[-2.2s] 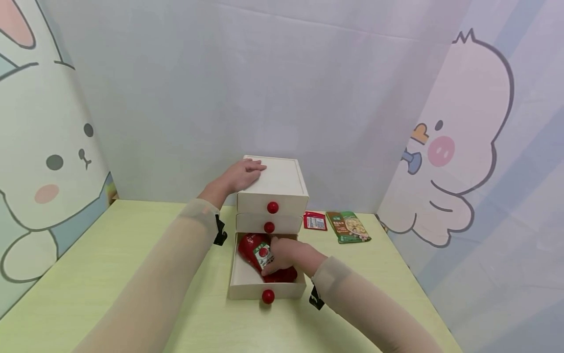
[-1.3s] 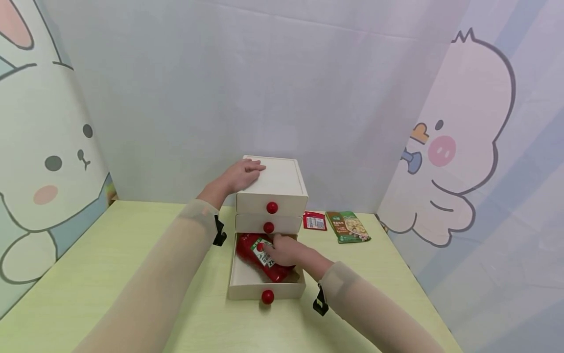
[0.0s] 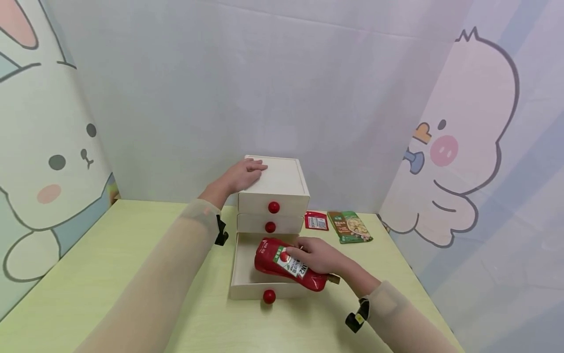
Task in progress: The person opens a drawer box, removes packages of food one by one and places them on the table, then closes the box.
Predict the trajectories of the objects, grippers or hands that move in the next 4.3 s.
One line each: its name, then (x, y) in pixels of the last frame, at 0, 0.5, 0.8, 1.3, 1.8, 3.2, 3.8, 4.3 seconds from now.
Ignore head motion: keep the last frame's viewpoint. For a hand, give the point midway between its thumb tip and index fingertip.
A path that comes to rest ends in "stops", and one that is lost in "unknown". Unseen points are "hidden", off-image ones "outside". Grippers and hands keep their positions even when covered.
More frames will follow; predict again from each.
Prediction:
red ketchup pouch: (291, 264) (316, 266) (330, 261) (336, 257) (331, 255) stops
right hand: (289, 258) (317, 260) (333, 254) (341, 252) (334, 249) (318, 242) (283, 268) (269, 300)

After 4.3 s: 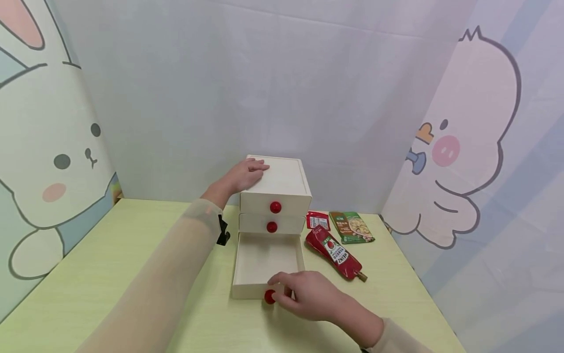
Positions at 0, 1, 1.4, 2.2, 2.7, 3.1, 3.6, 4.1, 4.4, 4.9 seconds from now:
cream drawer with red knob: (269, 270) (269, 269) (268, 269) (268, 269) (270, 265) (269, 259) (269, 257) (269, 255) (269, 252) (268, 249)
right hand: (270, 299) (262, 309) (262, 309) (263, 307) (265, 297) (263, 288) (262, 284) (263, 278) (263, 274) (263, 268)

